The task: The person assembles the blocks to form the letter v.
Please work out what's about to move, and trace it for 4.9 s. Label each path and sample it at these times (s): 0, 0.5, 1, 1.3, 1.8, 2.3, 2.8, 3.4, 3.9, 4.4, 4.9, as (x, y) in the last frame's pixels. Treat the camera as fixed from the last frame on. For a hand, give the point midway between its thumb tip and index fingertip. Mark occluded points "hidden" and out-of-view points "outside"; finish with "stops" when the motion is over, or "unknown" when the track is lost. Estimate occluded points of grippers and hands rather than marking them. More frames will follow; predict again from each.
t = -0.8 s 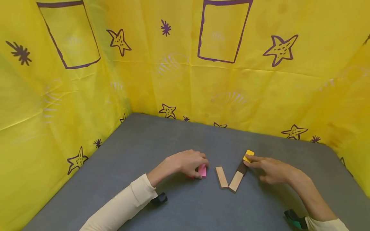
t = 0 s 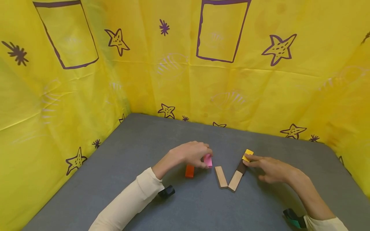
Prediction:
pink block: (208, 160) (214, 157) (216, 158) stops
left hand: (208, 164) (214, 161) stops

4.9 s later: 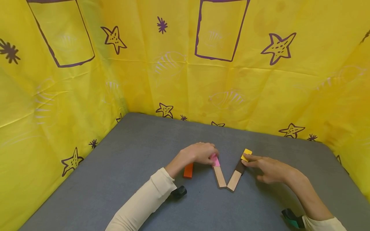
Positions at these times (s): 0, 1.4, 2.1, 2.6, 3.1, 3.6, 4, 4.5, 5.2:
orange block: (188, 171) (188, 171) (189, 171) (188, 170) (189, 171) (200, 163) (210, 150) (212, 145) (210, 147)
left hand: (215, 163) (203, 157) (192, 176) (189, 177) (190, 177) (201, 169) (211, 156) (212, 149) (211, 151)

